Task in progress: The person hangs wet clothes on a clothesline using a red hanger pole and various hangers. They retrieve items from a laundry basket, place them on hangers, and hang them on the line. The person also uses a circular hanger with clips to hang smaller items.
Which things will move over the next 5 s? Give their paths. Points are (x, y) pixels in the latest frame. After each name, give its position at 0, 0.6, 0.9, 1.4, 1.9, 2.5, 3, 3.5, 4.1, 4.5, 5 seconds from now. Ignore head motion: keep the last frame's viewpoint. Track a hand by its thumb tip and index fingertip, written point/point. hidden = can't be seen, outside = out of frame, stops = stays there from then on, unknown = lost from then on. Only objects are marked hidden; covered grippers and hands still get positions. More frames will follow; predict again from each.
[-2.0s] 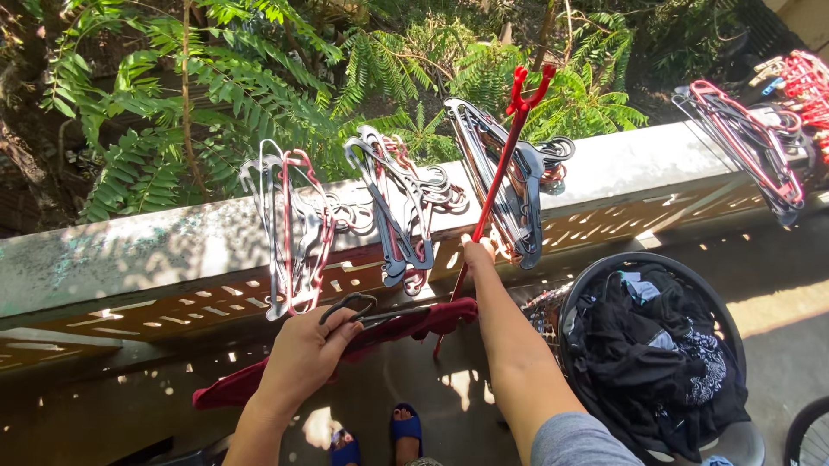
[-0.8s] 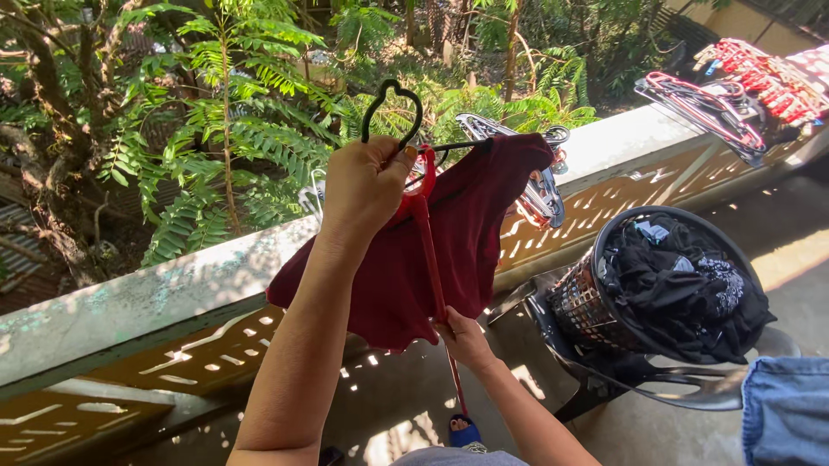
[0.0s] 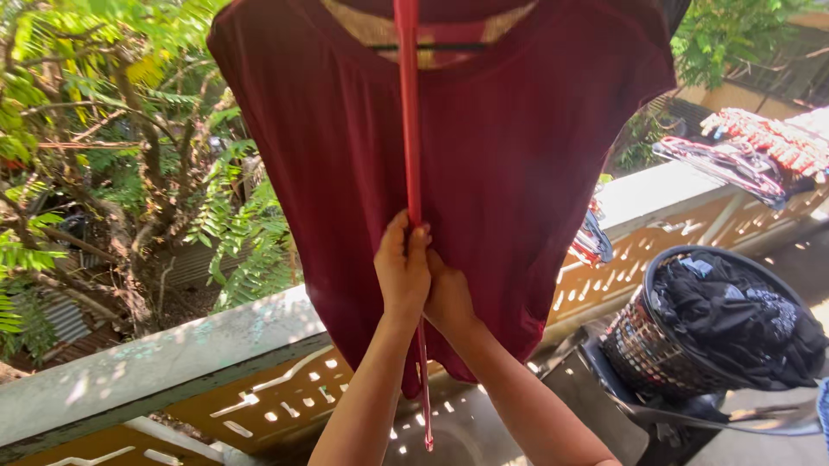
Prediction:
red forked hanger pole: (413, 194) (393, 185) (394, 162) (395, 165) (406, 189) (543, 220) (544, 220) (523, 217) (526, 209) stops
maroon shirt: (447, 168) (416, 94) (421, 47) (445, 23) (397, 37) (413, 92) hidden hidden hidden hidden hidden
black garment with teal pattern: hidden hidden hidden hidden hidden hidden hidden (685, 237) (702, 255) (714, 257) (669, 274)
left hand: (419, 231)/(412, 209) (385, 78)/(345, 27) (378, 133)/(355, 98) (392, 105)/(379, 61) (374, 131)/(359, 100) (571, 234)/(568, 214) (555, 233)/(553, 231) (535, 233)/(530, 228) (654, 264)/(647, 260) (686, 235)/(683, 232) (629, 267)/(628, 259)
right hand: (409, 273)/(419, 264) (391, 210)/(392, 189) (373, 62)/(385, 39) outside (380, 72)/(389, 52) (530, 325)/(532, 318) (561, 305)/(563, 291) (639, 264)/(647, 250) (742, 277)/(745, 273) (753, 290)/(761, 275) (708, 288)/(727, 269)

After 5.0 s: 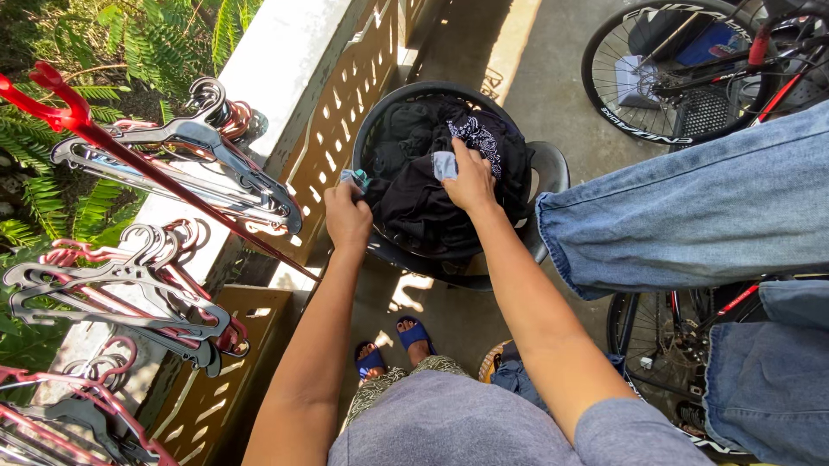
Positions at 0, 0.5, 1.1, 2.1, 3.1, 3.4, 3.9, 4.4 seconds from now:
black garment with teal pattern: (402, 197) (414, 205) (359, 231) outside outside outside (207, 418) (181, 412)
wide dark gray plastic hanger: (194, 140) (194, 140) (194, 140) (194, 140) (194, 140) (194, 140) (194, 140) (165, 149)
left hand: (360, 204)/(353, 192) (355, 175)/(351, 182) (238, 254)/(247, 252) outside outside outside (203, 423)/(213, 403) (199, 412)/(208, 394)
right hand: (449, 181)/(456, 144) (485, 208)/(476, 202) (453, 229)/(455, 209) (175, 387)/(168, 377) (84, 430)/(110, 416) (76, 362)/(72, 346) (224, 181)/(237, 164) (225, 171)/(230, 166)

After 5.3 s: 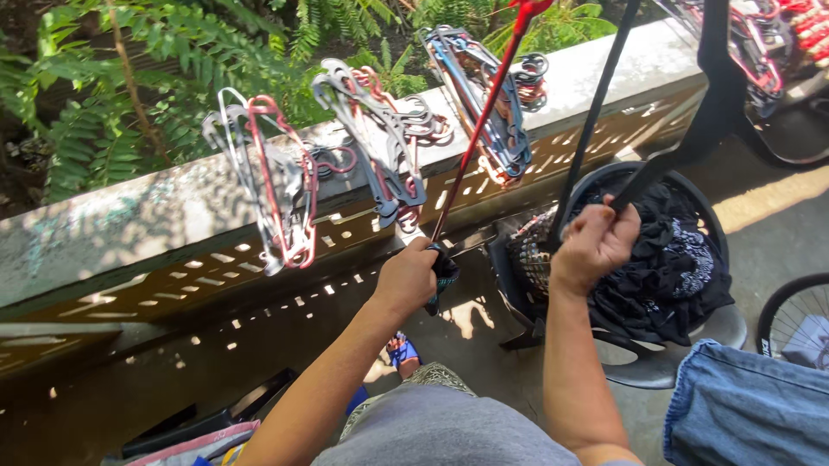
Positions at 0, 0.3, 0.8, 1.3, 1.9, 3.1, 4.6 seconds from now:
black garment with teal pattern: (442, 274) (403, 295) (293, 336) (400, 306) (460, 267) (466, 285) (394, 323)
wide dark gray plastic hanger: (693, 84) (375, 149) (298, 155) (296, 166) stops
black plastic hanger with round hook: hidden hidden hidden hidden (504, 96) (529, 298) (410, 285)
left hand: (427, 269)/(435, 263) (391, 304)/(397, 295) (331, 336)/(339, 321) (389, 313)/(398, 298) (442, 268)/(452, 255) (463, 273)/(477, 248) (318, 293)/(317, 282)
right hand: (595, 210)/(598, 200) (406, 219)/(401, 221) (311, 206)/(307, 210) (450, 177)/(456, 174) (524, 128)/(538, 123) (580, 330)/(589, 324) (486, 305)/(480, 284)

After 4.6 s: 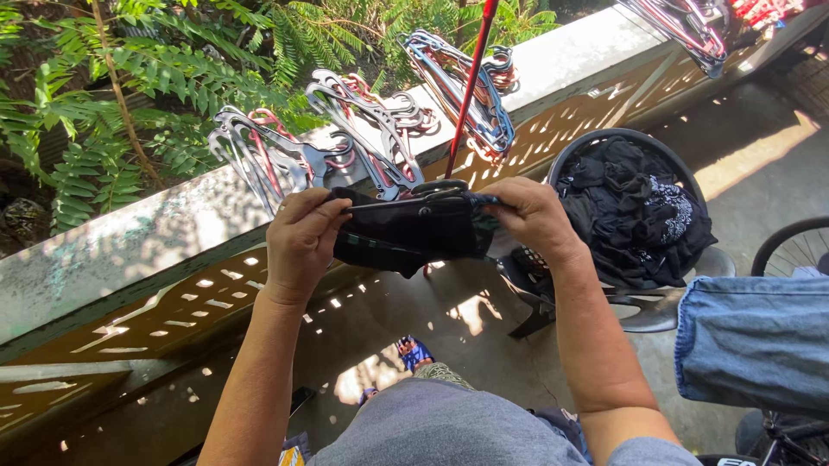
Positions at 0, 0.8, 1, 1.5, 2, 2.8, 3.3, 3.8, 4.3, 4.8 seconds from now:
red forked hanger pole: (469, 93) (469, 93) (469, 93) (482, 112) (477, 200) (490, 204) (524, 194) (609, 147) (650, 57) (645, 38)
black garment with teal pattern: (412, 233) (413, 222) (407, 215) (413, 184) (458, 111) (549, 138) (603, 59) outside outside hidden
black plastic hanger with round hook: (421, 198) (417, 168) (405, 161) (408, 135) (470, 35) (556, 48) outside hidden hidden hidden
left hand: (345, 213)/(344, 199) (369, 187)/(370, 171) (364, 179)/(363, 169) (367, 166)/(360, 157) (419, 74)/(410, 64) (492, 96)/(483, 26) (572, 145)/(562, 142) outside (680, 54)/(687, 31) outside
right hand: (486, 212)/(478, 192) (498, 215)/(498, 177) (497, 142)/(494, 144) (471, 123)/(473, 114) (475, 225)/(469, 227) (478, 226)/(479, 231) (516, 193)/(521, 176) (518, 259)/(518, 249) (603, 138)/(614, 115) (614, 106)/(636, 73)

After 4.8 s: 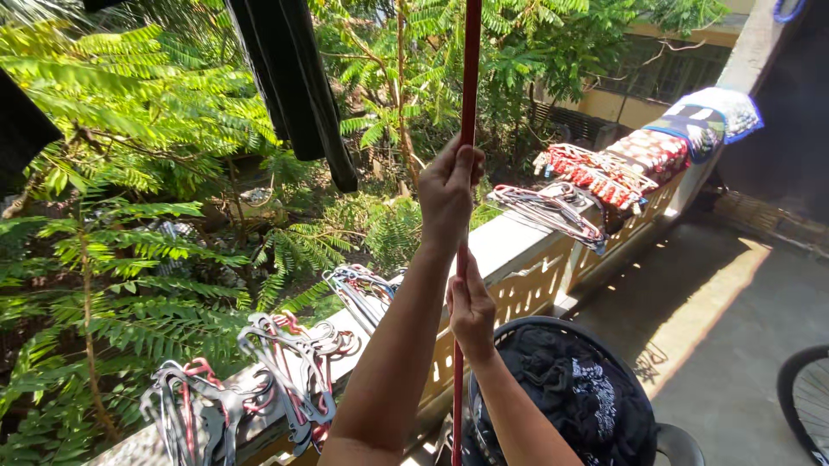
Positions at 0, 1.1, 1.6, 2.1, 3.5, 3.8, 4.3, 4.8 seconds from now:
red forked hanger pole: (464, 220) (414, 170) (406, 200) (415, 247) (365, 275) (362, 282) (371, 282) (334, 288)
thin black wire hanger: hidden hidden hidden hidden (379, 247) (374, 249) (387, 243) (489, 243)
thin blue hanger: (309, 291) (309, 291) (309, 291) (309, 291) (309, 291) (309, 291) (359, 230) (420, 245)
left hand: (469, 149)/(477, 133) outside (382, 62)/(375, 32) (431, 157)/(415, 131) (375, 282)/(361, 279) (375, 298)/(363, 295) (386, 304)/(361, 295) (451, 315)/(455, 306)
right hand: (455, 285)/(464, 253) (386, 45)/(393, 13) (375, 113)/(392, 76) (415, 302)/(416, 288) (398, 274)/(404, 266) (392, 270)/(403, 265) (401, 257)/(406, 261) (509, 290)/(507, 294)

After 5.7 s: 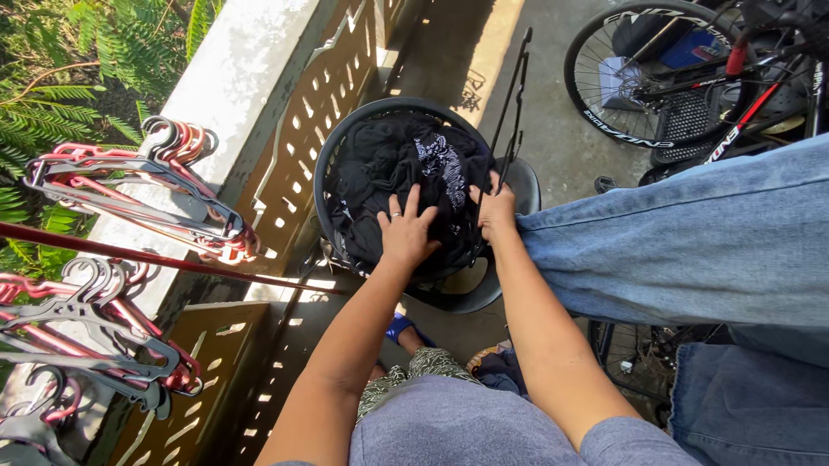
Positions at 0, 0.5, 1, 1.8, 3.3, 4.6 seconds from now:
thin black wire hanger: (510, 129) (566, 87) (522, 85) (497, 175) (476, 111) (522, 157)
black garment with white print: (440, 175) (429, 180) (443, 185) (442, 175) (417, 182) (375, 137)
left hand: (429, 239)/(432, 208) (392, 191)/(395, 179) (417, 201)/(403, 178) (389, 154)/(387, 146) (406, 214)/(375, 209) (359, 125)/(367, 67)
right hand: (470, 188)/(487, 171) (463, 147)/(467, 143) (487, 152)/(490, 161) (444, 195)/(466, 169) (462, 171)/(464, 177) (480, 177)/(478, 179)

